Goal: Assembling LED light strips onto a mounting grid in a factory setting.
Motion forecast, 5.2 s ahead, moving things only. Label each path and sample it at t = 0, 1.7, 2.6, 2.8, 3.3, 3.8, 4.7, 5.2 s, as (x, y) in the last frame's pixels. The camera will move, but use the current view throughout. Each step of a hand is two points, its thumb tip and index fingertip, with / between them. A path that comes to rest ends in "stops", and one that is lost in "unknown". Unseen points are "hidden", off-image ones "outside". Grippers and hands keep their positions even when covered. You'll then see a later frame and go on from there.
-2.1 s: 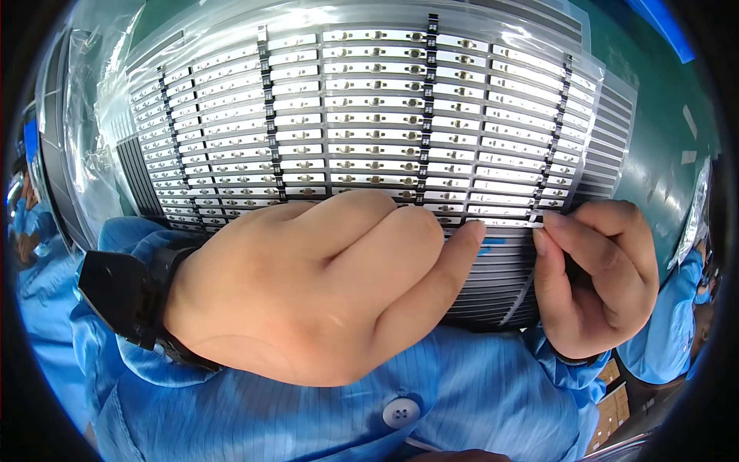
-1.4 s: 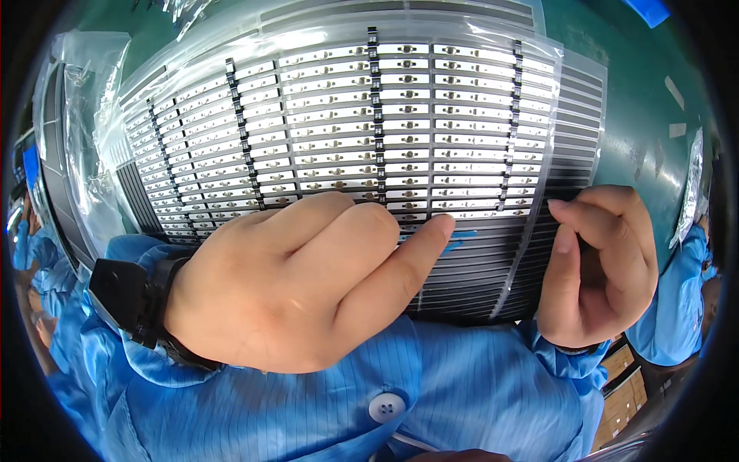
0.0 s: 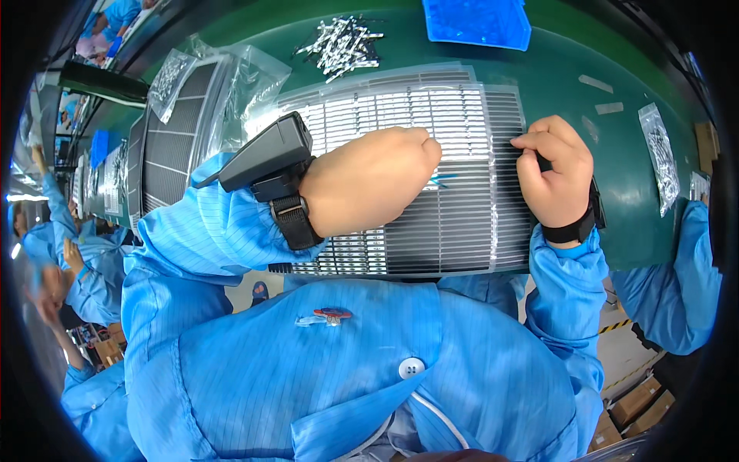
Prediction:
white LED strip: hidden hidden (285, 62) (282, 68) (285, 32) (414, 171) (394, 138) (386, 125)
left hand: (406, 174)/(416, 167) outside (272, 67)/(267, 59) (267, 75)/(268, 75) (264, 67)/(270, 45) (387, 213)/(392, 195) (373, 173)/(375, 159) (353, 133)/(363, 130)
right hand: (532, 150)/(523, 143) (545, 167)/(537, 161) (511, 207)/(486, 185) (436, 204)/(384, 174) (450, 162)/(436, 138) (431, 179)/(434, 171) (447, 176)/(441, 164) (414, 130)/(407, 125)

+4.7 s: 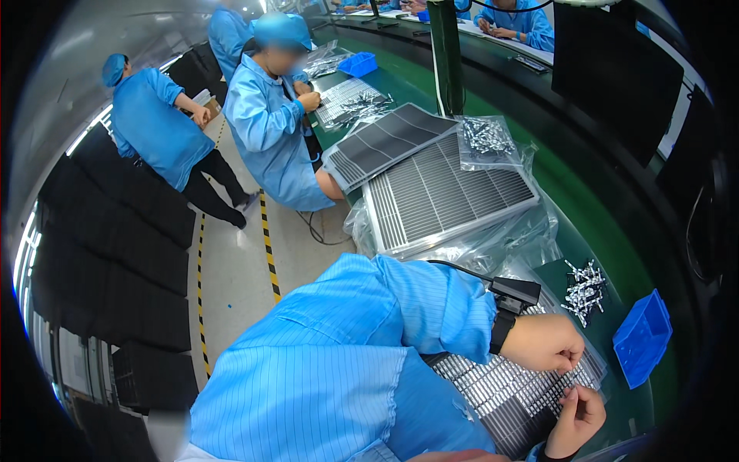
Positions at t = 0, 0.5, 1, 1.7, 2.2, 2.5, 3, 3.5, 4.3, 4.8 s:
left hand: (565, 371)/(569, 366) (559, 338)/(560, 338) (565, 347)/(570, 347) (558, 357)/(558, 351) (532, 355)/(550, 355) (530, 353)/(548, 352) (529, 355)/(546, 352) (534, 352)/(552, 355) (537, 353)/(555, 358) (538, 356)/(558, 359)
right hand: (573, 392)/(575, 386) (570, 359)/(571, 355) (562, 362)/(564, 357) (580, 374)/(585, 366) (563, 377)/(569, 370) (561, 378)/(567, 368) (559, 379)/(565, 367) (563, 378)/(568, 368) (567, 380)/(573, 370) (569, 388)/(575, 377)

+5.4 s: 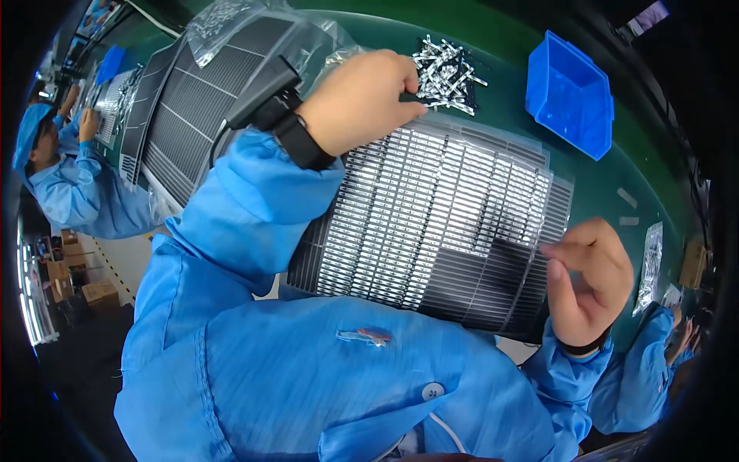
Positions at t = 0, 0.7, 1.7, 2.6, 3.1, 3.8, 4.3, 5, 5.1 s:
bunch of LED strips: (432, 79) (428, 58) (423, 17) (510, 163) (515, 183) hidden hidden hidden hidden
white LED strip: hidden hidden hidden hidden (498, 137) (543, 201) (573, 262) (564, 277) (563, 279)
left hand: (416, 106)/(406, 88) (417, 69)/(417, 51) (414, 4)/(403, 2) (508, 126)/(502, 127) (497, 108)/(491, 108) (504, 199)/(527, 191) (554, 305)/(565, 275) (524, 295)/(515, 287) (523, 299)/(516, 293)
right hand: (552, 260)/(549, 245) (507, 218)/(504, 208) (515, 217)/(514, 209) (511, 204)/(548, 133) (515, 185)/(521, 181) (510, 224)/(513, 207) (554, 273)/(542, 276) (576, 271)/(575, 274) (571, 275)/(571, 277)

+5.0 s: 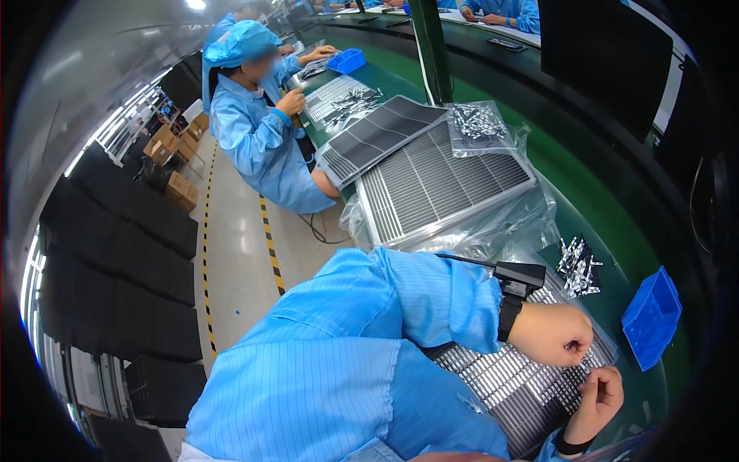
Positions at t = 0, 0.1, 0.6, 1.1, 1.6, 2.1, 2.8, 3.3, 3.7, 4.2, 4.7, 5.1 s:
white LED strip: (589, 366) (588, 367) (582, 373) (580, 386) (597, 369) (591, 358) (567, 379) (574, 369) (567, 355) stops
left hand: (570, 363)/(567, 359) (569, 365)/(567, 362) (569, 372)/(571, 367) (570, 384)/(575, 378) (585, 369)/(586, 365) (579, 364)/(581, 357) (553, 388)/(565, 375) (557, 364)/(559, 363) (543, 359)/(548, 349) (543, 348)/(557, 340) stops
right hand: (592, 375)/(591, 377) (588, 378)/(588, 379) (584, 384)/(586, 383) (572, 378)/(576, 375) (574, 380)/(582, 371) (586, 378)/(593, 367) (580, 392)/(584, 385) (577, 386)/(582, 380) (574, 368)/(578, 361) (571, 363)/(576, 353) stops

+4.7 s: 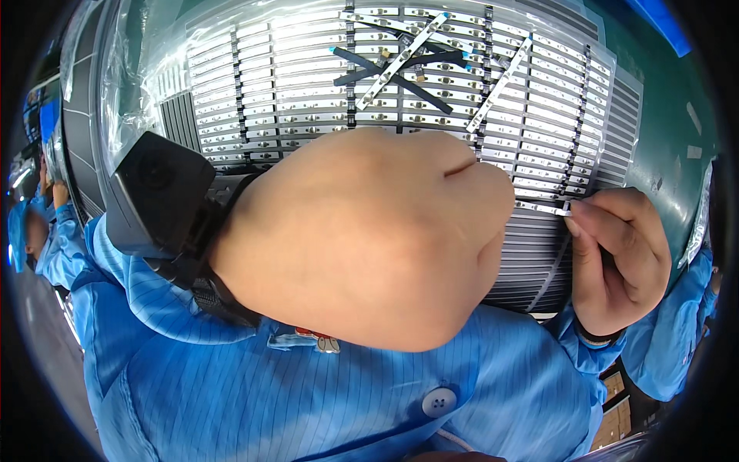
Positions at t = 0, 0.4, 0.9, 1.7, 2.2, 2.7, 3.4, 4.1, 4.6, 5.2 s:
white LED strip: (538, 208) (541, 208) (540, 207) (539, 207) (537, 203) (539, 200) (547, 198) (561, 192) (555, 238) hidden
blue backing film strip: hidden hidden hidden hidden hidden hidden hidden hidden (498, 281) (378, 298)
left hand: (452, 247)/(492, 213) (454, 242)/(490, 212) (447, 241)/(482, 215) (449, 239)/(481, 214) (451, 235)/(488, 208) (475, 229)/(500, 187) (468, 234)/(515, 200) (482, 227)/(545, 188) (480, 267)/(543, 242) (339, 275)/(349, 250)
right hand: (576, 222)/(578, 204) (576, 221)/(576, 205) (573, 222)/(575, 204) (572, 222)/(576, 204) (573, 219)/(573, 200) (586, 216)/(580, 205) (580, 219)/(585, 202) (594, 216)/(597, 194) (589, 270)/(596, 249) (599, 385)/(602, 385)

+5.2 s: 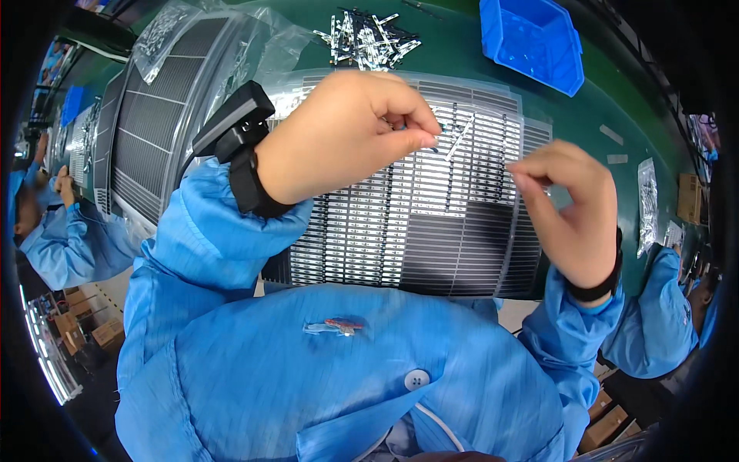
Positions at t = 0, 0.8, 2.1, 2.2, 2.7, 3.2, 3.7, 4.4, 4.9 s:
white LED strip: (460, 137) (462, 149) hidden hidden hidden hidden (465, 118) (487, 145) (519, 173)
blue backing film strip: (434, 148) (411, 113) hidden hidden hidden hidden hidden hidden hidden
left hand: (424, 138)/(428, 130) (425, 121)/(428, 121) (541, 34)/(549, 37) (543, 29)/(550, 34) (545, 38)/(550, 30) unknown
right hand: (528, 180)/(522, 168) (476, 135)/(481, 126) (512, 154)/(524, 148) (515, 154)/(526, 149) (516, 153)/(526, 148) (515, 139)/(522, 136) (518, 128)/(516, 118) (509, 145)/(503, 138) (502, 176)/(499, 160)

